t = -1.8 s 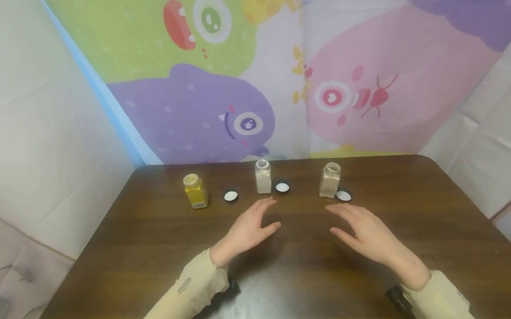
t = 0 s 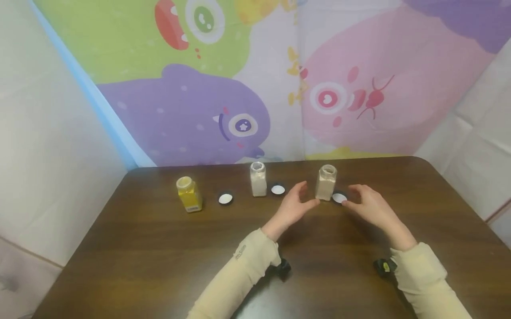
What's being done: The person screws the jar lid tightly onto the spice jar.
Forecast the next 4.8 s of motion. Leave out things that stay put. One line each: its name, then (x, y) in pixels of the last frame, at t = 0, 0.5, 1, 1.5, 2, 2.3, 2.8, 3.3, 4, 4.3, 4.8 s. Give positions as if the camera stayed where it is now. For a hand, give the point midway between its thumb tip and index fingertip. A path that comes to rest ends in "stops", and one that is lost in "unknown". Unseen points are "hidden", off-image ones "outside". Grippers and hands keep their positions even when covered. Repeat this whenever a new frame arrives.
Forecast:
black jar lid with white liner: (339, 198) (339, 198) (339, 198) (339, 199) (341, 195) (343, 192) (347, 184) (348, 174) (343, 164) (339, 165) (333, 168)
left hand: (307, 188) (312, 182) (316, 179) (319, 182) stops
right hand: (339, 192) (336, 192) (332, 195) (334, 198) (335, 192) (334, 191) (338, 184) (337, 173) (333, 162) (331, 164) (326, 166)

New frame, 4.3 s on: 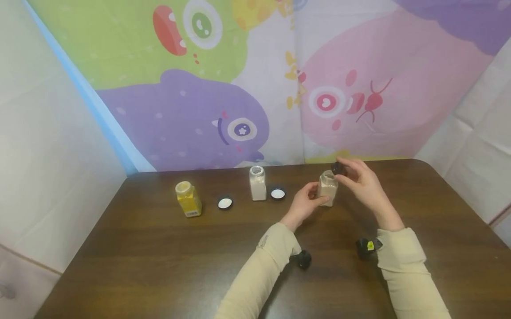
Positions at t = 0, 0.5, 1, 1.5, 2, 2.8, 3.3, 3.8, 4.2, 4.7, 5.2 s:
black jar lid with white liner: (338, 168) (332, 172) (330, 173) stops
right hand: (330, 167) (326, 169) (323, 171) (321, 176) stops

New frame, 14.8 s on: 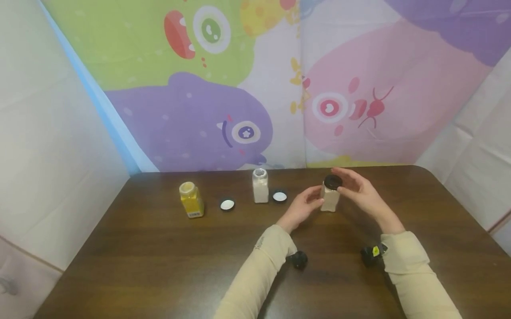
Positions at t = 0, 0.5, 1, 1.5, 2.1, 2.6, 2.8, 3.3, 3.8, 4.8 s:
left hand: (318, 191) (318, 191) (318, 191) (318, 192) (320, 193) (319, 194) (320, 194) (318, 193) (305, 197) (256, 201)
right hand: (328, 178) (329, 178) (327, 179) (328, 179) (333, 184) (335, 186) (335, 186) (332, 176) (327, 168) (296, 172)

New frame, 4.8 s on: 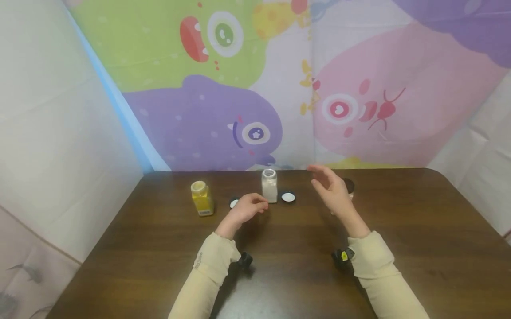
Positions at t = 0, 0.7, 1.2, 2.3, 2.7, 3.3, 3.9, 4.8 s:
black jar lid with white liner: (288, 198) (288, 198) (287, 196) (289, 192) (290, 185) (290, 179) (289, 175) (277, 173)
left hand: (265, 201) (256, 181) (260, 183) (265, 184) stops
right hand: (305, 173) (291, 183) (284, 189) (286, 189) (288, 181) (286, 175) (286, 175) (275, 173)

